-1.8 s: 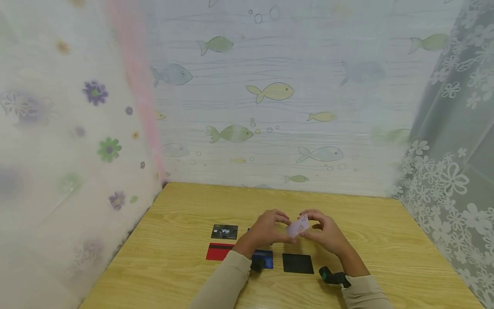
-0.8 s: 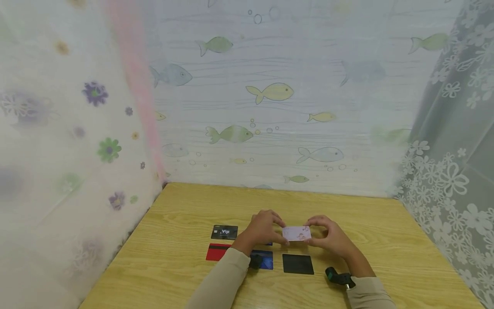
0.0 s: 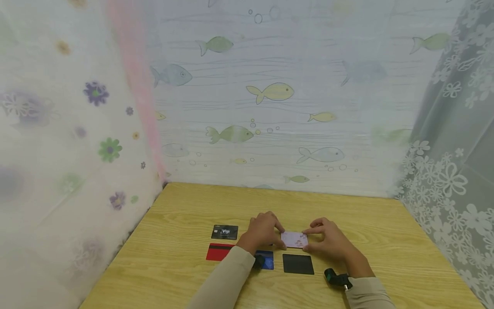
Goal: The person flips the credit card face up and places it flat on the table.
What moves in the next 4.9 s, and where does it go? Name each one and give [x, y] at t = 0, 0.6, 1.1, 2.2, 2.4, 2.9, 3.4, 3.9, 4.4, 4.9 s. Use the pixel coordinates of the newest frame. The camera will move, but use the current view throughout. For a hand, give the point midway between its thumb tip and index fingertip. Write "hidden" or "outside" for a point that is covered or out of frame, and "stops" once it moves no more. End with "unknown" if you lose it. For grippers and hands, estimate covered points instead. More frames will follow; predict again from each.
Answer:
left hand: [284, 241] [283, 242] [283, 241] [271, 231] [261, 230] [235, 231] [215, 242] [210, 250] stops
right hand: [300, 239] [300, 239] [300, 239] [296, 234] [288, 231] [268, 234] [242, 244] [229, 253] stops

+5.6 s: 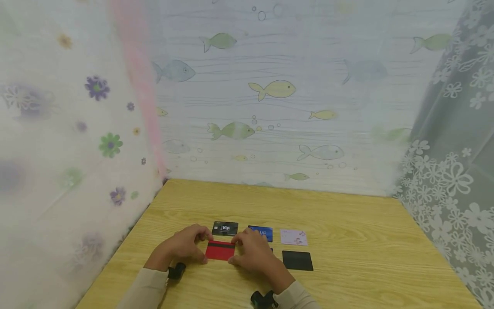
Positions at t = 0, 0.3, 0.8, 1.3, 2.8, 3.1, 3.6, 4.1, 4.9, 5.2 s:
red and white card: [220, 251] [220, 251] [221, 249] [219, 247] [218, 240] [219, 239] [219, 238] [221, 239] [221, 248] [220, 250]
right hand: [227, 252] [227, 253] [225, 254] [220, 255] [214, 241] [215, 239] [217, 238] [221, 239] [225, 249] [225, 253]

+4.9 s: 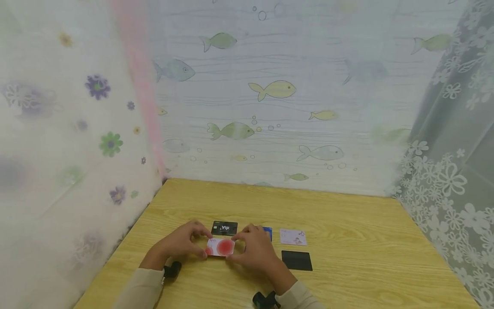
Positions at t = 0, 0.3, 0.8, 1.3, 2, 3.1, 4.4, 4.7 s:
left hand: [208, 247] [207, 248] [208, 249] [207, 249] [206, 250] [233, 242] [245, 254] [246, 254]
right hand: [225, 249] [225, 252] [225, 253] [226, 253] [226, 253] [253, 249] [267, 257] [266, 257]

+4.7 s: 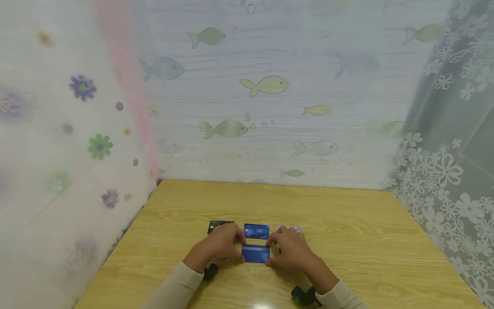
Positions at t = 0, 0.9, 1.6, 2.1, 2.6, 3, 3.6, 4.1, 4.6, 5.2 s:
blue VIP card: [255, 253] [255, 253] [261, 246] [258, 243] [254, 243] [252, 241] [252, 242] [249, 245] [251, 250] [250, 251]
left hand: [243, 254] [244, 253] [252, 244] [254, 242] [253, 244] [250, 250] [245, 250] stops
right hand: [264, 255] [264, 255] [252, 246] [253, 243] [253, 241] [253, 237] [256, 238] [257, 248] [259, 252] [260, 252]

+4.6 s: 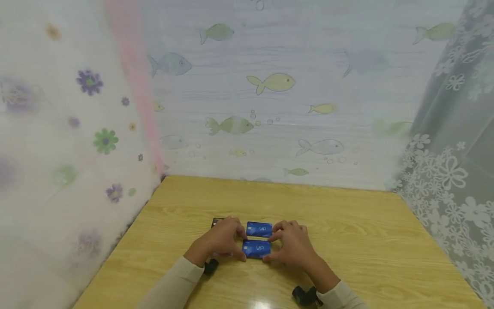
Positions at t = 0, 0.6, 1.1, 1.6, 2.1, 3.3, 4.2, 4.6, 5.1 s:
left hand: [245, 249] [245, 250] [245, 251] [247, 249] [264, 241] [285, 255] stops
right hand: [263, 251] [263, 251] [263, 252] [277, 244] [296, 237] [305, 251] [305, 254] stops

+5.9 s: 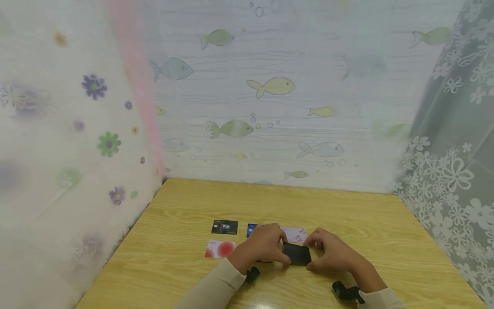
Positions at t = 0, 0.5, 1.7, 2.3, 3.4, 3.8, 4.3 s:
black VIP card: [296, 254] [297, 249] [302, 238] [298, 237] [296, 245] [295, 250] [295, 254]
left hand: [287, 254] [290, 248] [298, 239] [296, 248] [283, 252] [282, 255] [282, 257]
right hand: [302, 256] [298, 254] [298, 236] [296, 235] [302, 243] [301, 250] [302, 255]

